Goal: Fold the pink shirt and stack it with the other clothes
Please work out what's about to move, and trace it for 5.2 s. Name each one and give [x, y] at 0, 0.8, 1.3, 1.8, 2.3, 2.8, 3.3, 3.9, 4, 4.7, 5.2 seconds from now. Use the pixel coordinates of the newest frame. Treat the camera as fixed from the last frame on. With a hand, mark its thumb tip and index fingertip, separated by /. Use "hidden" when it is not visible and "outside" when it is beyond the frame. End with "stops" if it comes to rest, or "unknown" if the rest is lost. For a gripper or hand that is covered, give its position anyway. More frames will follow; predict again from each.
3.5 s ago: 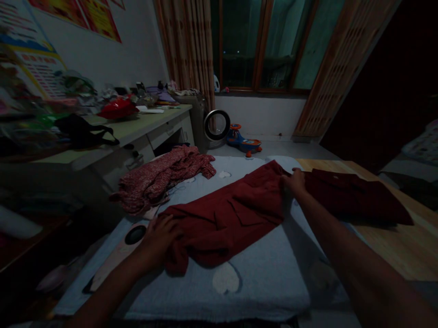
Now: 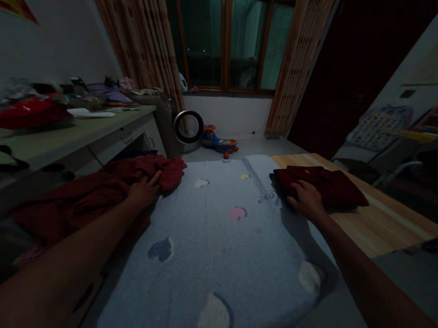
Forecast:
brick-red collared shirt: [106, 193] [100, 203] stops
dark maroon sweater: [324, 186] [316, 184] [277, 215] [269, 221] [231, 229] [222, 237] [221, 254] [213, 244] [210, 246] [193, 234] [172, 231]
left hand: [156, 194]/[160, 190] [175, 188]/[172, 179] [217, 201]/[219, 199] [233, 221]/[229, 204] [154, 210]/[146, 198] [170, 254]/[172, 228] [152, 264]/[161, 230] [138, 239]/[132, 223] [135, 240]/[131, 222] [109, 233]/[96, 222] [98, 228]/[85, 219]
right hand: [288, 197]/[291, 186] [313, 176]/[310, 171] [238, 276]/[224, 255] [264, 214]/[264, 199] [281, 180]/[276, 173] [240, 216]/[230, 205] [249, 247]/[258, 253] unknown

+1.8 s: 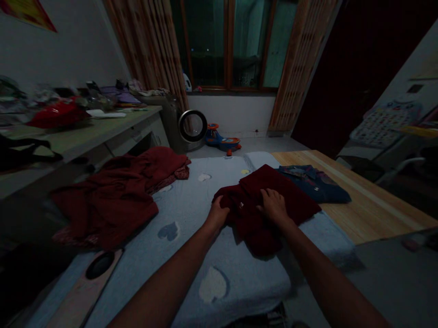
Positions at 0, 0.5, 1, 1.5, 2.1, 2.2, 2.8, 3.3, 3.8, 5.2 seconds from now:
dark maroon sweater: [264, 208] [228, 212] [221, 221] [219, 234] [213, 225] [210, 226] [196, 215] [178, 212] [133, 174] [123, 186]
blue floral shirt: [316, 184] [316, 184] [316, 184] [316, 184] [316, 184] [316, 184] [316, 184] [316, 184] [316, 184] [303, 183]
left hand: [232, 208]/[228, 194] [163, 195]/[157, 186] [177, 235]/[178, 215] [162, 242]/[169, 215] [150, 219]/[145, 206] [148, 220]/[144, 206] [129, 209]/[119, 200] [120, 206]/[110, 199] [90, 198]/[76, 189] [217, 231]/[222, 211]
right hand: [260, 204]/[261, 191] [276, 173]/[272, 166] [238, 205]/[229, 195] [245, 229]/[253, 235] unknown

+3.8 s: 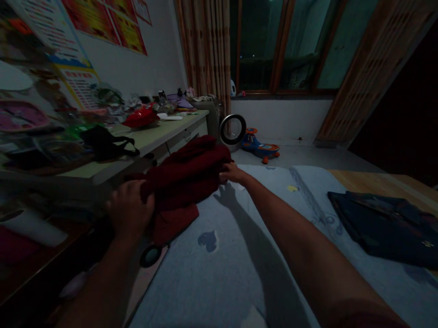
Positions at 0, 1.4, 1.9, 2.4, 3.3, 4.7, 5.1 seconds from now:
dark maroon sweater: [186, 176] [176, 184] stops
blue floral shirt: [390, 228] [394, 226] [400, 228] [398, 225] [265, 229] [263, 250] [264, 249]
left hand: [153, 192]/[145, 182] [261, 260]/[268, 236] [333, 303]/[329, 271] [334, 303]/[330, 271] [241, 222]/[237, 215] [246, 288]/[248, 264] [242, 287]/[246, 262]
right hand: [220, 174]/[219, 168] [405, 229]/[402, 229] outside [415, 224]/[404, 211] [307, 264]/[306, 269] [284, 260]/[286, 268] [287, 261]/[288, 264]

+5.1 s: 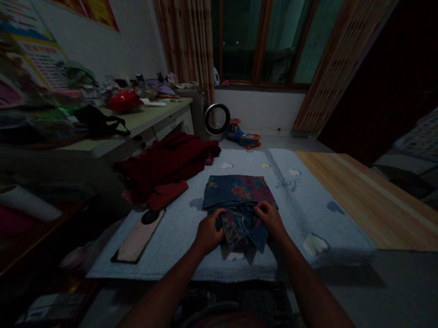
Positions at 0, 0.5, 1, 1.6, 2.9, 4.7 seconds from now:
left hand: [224, 227]/[226, 212] [224, 226]/[226, 211] [225, 226]/[226, 211] [224, 225]/[226, 211] [208, 216]/[222, 211] [216, 178]/[210, 169]
right hand: [255, 208]/[256, 211] [255, 207]/[256, 211] [256, 207]/[256, 211] [256, 206]/[256, 211] [244, 158]/[246, 149] [272, 175]/[281, 165]

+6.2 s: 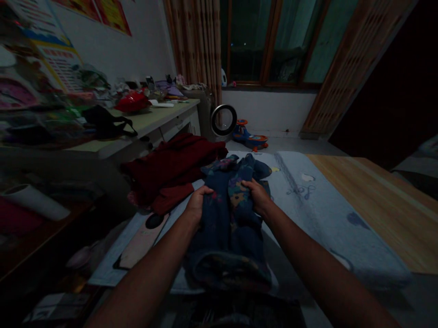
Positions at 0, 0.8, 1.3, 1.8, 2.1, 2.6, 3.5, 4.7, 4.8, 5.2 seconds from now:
blue floral shirt: [228, 214] [233, 208] [223, 186] [236, 179] [252, 188] [247, 212] [255, 193] [255, 199] stops
left hand: [217, 193]/[221, 186] [227, 247]/[237, 214] [224, 209]/[235, 208] [214, 176]/[226, 165] [206, 157]/[204, 147] unknown
right hand: [241, 182]/[238, 177] [226, 176]/[233, 171] unknown

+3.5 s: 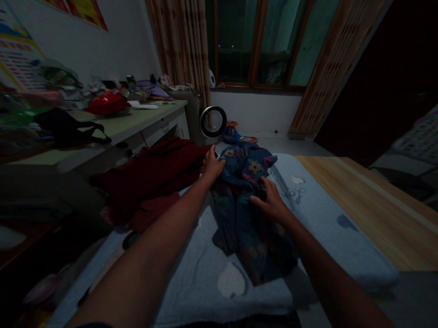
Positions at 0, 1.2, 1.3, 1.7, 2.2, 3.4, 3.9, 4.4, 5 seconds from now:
left hand: [224, 163]/[216, 147] [216, 212]/[210, 201] [215, 212]/[210, 201] [215, 212]/[210, 201] [215, 213]/[212, 202] [229, 224]/[221, 205] [207, 210]/[214, 198] [182, 196]/[182, 180] [244, 227]/[244, 217]
right hand: [255, 196]/[260, 178] [271, 212]/[274, 203] [271, 212]/[274, 203] [272, 211]/[275, 204] [272, 212]/[274, 205] [272, 213]/[274, 207] [275, 214]/[274, 209] [288, 203]/[288, 194] [268, 217]/[265, 209]

